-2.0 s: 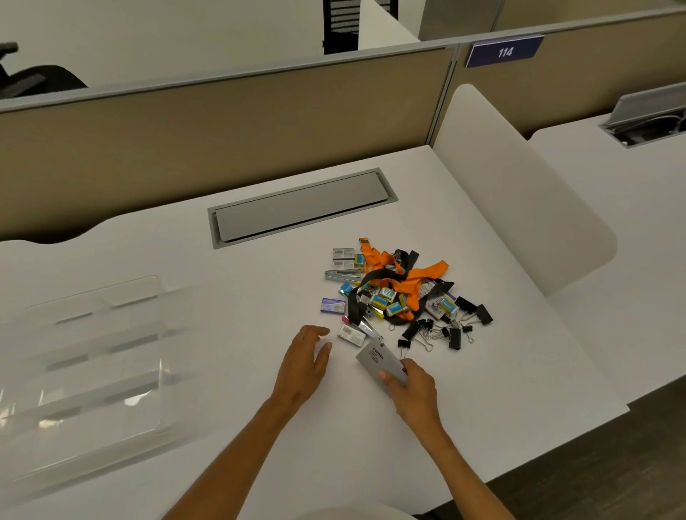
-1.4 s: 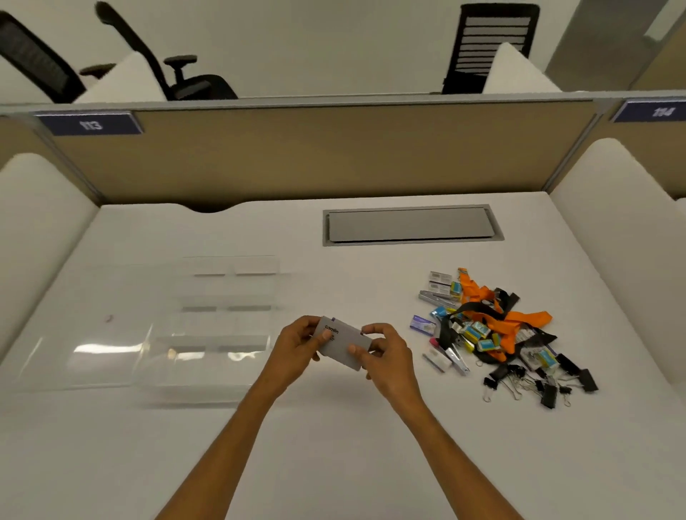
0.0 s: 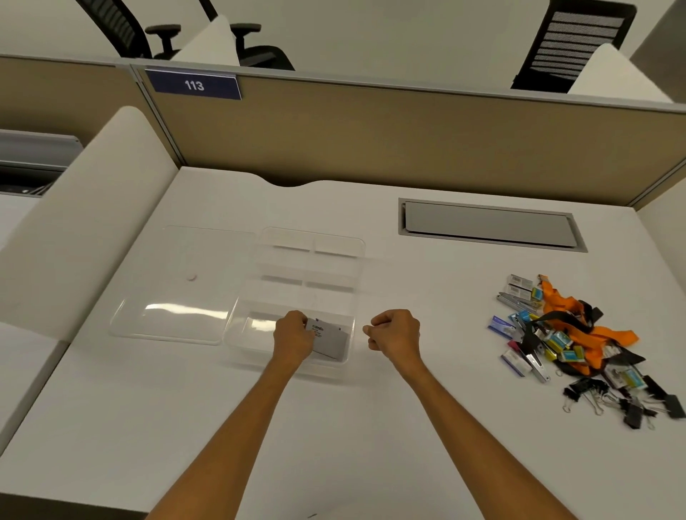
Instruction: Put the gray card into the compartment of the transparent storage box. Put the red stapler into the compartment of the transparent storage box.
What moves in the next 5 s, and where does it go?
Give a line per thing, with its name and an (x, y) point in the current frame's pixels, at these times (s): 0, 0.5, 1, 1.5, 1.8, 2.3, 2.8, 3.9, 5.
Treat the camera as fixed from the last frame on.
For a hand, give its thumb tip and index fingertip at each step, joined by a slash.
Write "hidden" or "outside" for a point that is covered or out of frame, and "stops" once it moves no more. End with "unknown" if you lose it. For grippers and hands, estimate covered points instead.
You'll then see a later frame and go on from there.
red stapler: (530, 361) (530, 361) (530, 361) (530, 361) (535, 363) (535, 366) (518, 367) (331, 297) (337, 304)
left hand: (309, 333)/(308, 329) (299, 321)/(297, 315) (419, 325)/(419, 325) (503, 363)/(507, 350) (513, 367)/(519, 351) (513, 360)/(510, 350) (533, 362)/(532, 374) (328, 302)/(339, 290) (339, 307)/(337, 289)
right hand: (366, 330)/(375, 327) (396, 345)/(404, 342) (475, 378)/(480, 378) (546, 391)/(555, 379) (538, 377)/(546, 358) (545, 379)/(547, 378) (526, 387)/(529, 383) (463, 395)/(465, 396) (392, 366)/(396, 371)

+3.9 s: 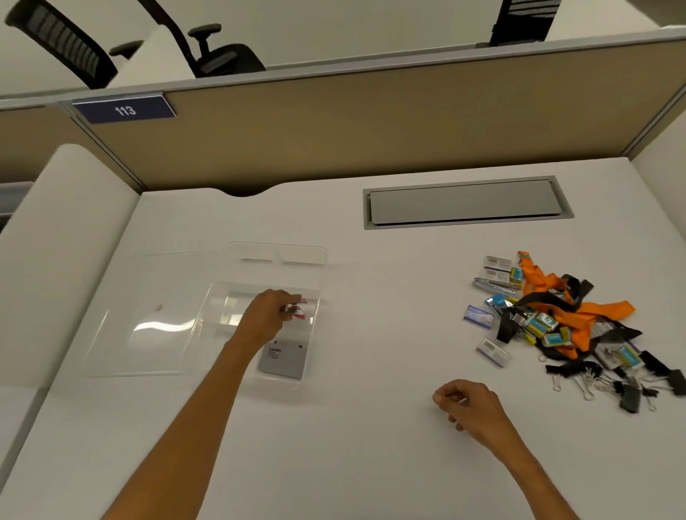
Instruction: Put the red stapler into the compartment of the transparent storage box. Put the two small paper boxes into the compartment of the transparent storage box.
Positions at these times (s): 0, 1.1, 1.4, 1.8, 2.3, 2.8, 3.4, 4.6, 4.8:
pair of small paper boxes: (486, 335) (486, 335) (486, 335) (486, 335) (486, 335) (486, 335) (486, 334) (457, 330) (451, 330)
left hand: (287, 316)/(298, 302) (299, 320)/(296, 301) (210, 311)/(198, 288) (197, 332)/(197, 313) (201, 330)/(196, 313) (318, 291)/(321, 274) (468, 321)/(472, 300) (468, 322)/(470, 325) (458, 321)/(459, 324)
right hand: (434, 399)/(437, 400) (354, 378)/(360, 383) (295, 355)/(314, 350) (313, 343)/(322, 335) (313, 339)/(324, 331) (399, 348)/(413, 342) (489, 364)/(505, 345) (570, 335)/(582, 332) (587, 351)/(601, 348)

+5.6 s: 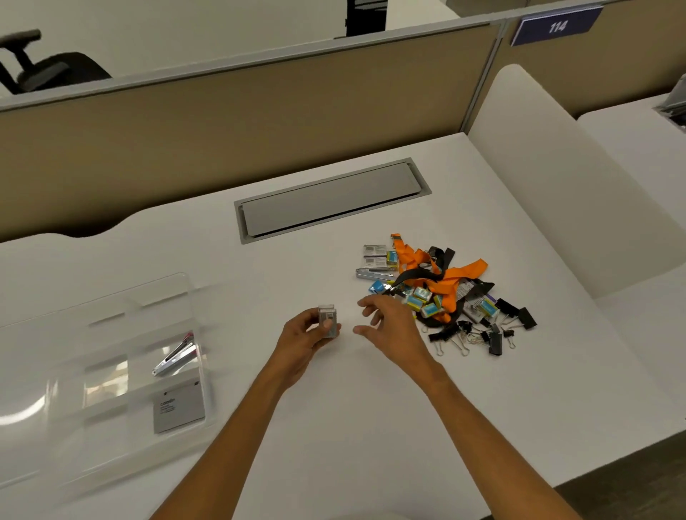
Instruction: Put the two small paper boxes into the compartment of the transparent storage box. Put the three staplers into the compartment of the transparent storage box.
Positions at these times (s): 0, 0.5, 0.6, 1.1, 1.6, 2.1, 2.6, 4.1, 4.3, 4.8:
pair of small paper boxes: (328, 321) (243, 332) (196, 335) (126, 325) (94, 347) (113, 383) (110, 387) stops
left hand: (330, 324)/(329, 312) (232, 344)/(228, 323) (195, 350)/(189, 327) (123, 336)/(124, 320) (88, 358)/(89, 344) (98, 394)/(101, 380) (80, 395)/(89, 389) (207, 342)/(208, 333) (288, 348)/(291, 338) (354, 309)/(363, 291)
right hand: (352, 332)/(359, 305) (258, 367)/(261, 326) (253, 376)/(254, 340) (253, 397)/(255, 374) (265, 400)/(267, 383) (243, 404)/(246, 386) (253, 404)/(256, 388) (370, 361)/(374, 353) (398, 342)/(401, 334) (409, 311)/(412, 297)

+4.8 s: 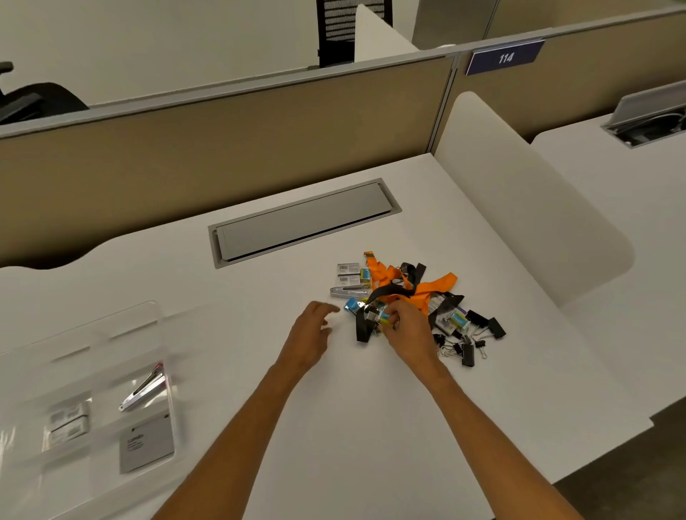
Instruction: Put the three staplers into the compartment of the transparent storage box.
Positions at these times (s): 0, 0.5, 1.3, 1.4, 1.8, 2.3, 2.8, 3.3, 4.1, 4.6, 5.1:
blue stapler: (355, 308) (356, 310) (296, 327) (296, 333) (291, 324) (280, 330) (233, 318) (142, 386) (160, 384) (142, 401) (142, 401)
yellow stapler: (349, 292) (349, 292) (349, 292) (349, 292) (340, 293) (341, 294) (293, 295) (233, 336) (194, 360) (97, 393) (100, 390)
left hand: (328, 329)/(337, 310) (348, 314)/(351, 299) (286, 333)/(290, 330) (288, 331)/(292, 327) (290, 327)/(287, 328) (269, 332)/(285, 334) (229, 330)/(235, 321) (123, 401)/(126, 395) (128, 399)/(133, 383) (13, 436)/(19, 426) (48, 440)/(51, 432)
right hand: (382, 327)/(385, 313) (371, 316)/(375, 316) (315, 327)/(298, 305) (305, 332)/(294, 318) (325, 308)/(332, 285) (342, 296)/(346, 288) (284, 293)/(289, 286) (219, 336)/(220, 336) (178, 356)/(178, 349) (107, 393)/(105, 388) (120, 396)/(115, 384)

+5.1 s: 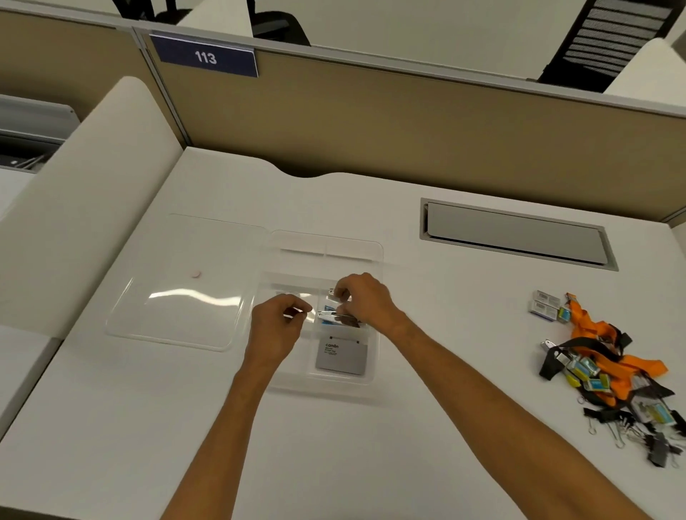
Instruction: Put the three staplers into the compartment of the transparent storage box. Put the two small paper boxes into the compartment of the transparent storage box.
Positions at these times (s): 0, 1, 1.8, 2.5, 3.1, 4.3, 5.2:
yellow stapler: (337, 296) (349, 308) stops
yellow-green stapler: (563, 363) (563, 363) (571, 337) (486, 313) (356, 294) (350, 294) (350, 294)
left hand: (300, 314)/(309, 311) (463, 388)/(472, 365) (456, 388)/(467, 351) (492, 318)/(490, 308) (352, 298)/(352, 288) (488, 362)/(494, 343) (523, 336)/(528, 313)
right hand: (344, 308)/(342, 297) (579, 338)/(577, 331) (569, 332)/(575, 330) (507, 316)/(500, 307) (463, 351)/(463, 339) (590, 357)/(592, 348) (548, 321)/(555, 290)

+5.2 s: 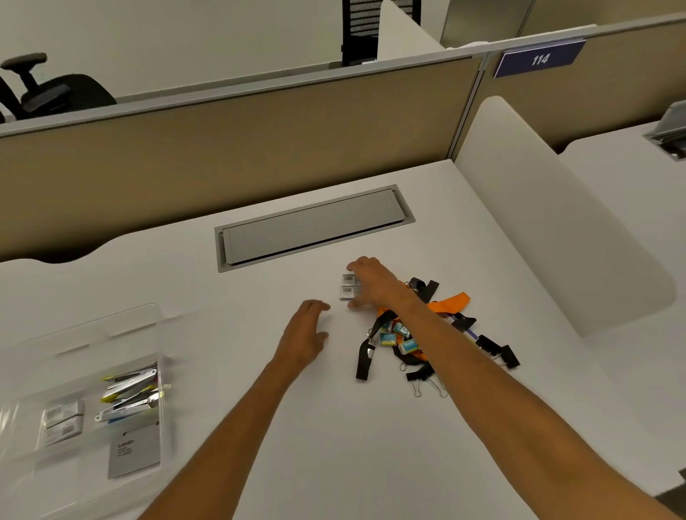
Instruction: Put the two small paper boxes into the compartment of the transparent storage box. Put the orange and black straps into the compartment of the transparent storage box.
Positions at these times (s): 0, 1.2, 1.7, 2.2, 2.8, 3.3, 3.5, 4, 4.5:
pair of small paper boxes: (349, 286) (250, 335) (31, 414) (63, 409) stops
left hand: (328, 331)/(328, 305) (238, 331)/(247, 329) (17, 412)/(32, 408) (47, 423)/(36, 409) (134, 381)/(136, 375) (287, 390)/(289, 364) (289, 394)/(291, 365) (292, 397)/(293, 370) (290, 388)/(287, 367)
right hand: (349, 305)/(351, 269) (251, 358)/(246, 319) (175, 409)/(171, 382) (201, 397)/(198, 377) (259, 376)/(261, 360) (383, 316)/(392, 293) (391, 333)/(395, 288) (407, 301)/(400, 288) (418, 280)/(410, 264)

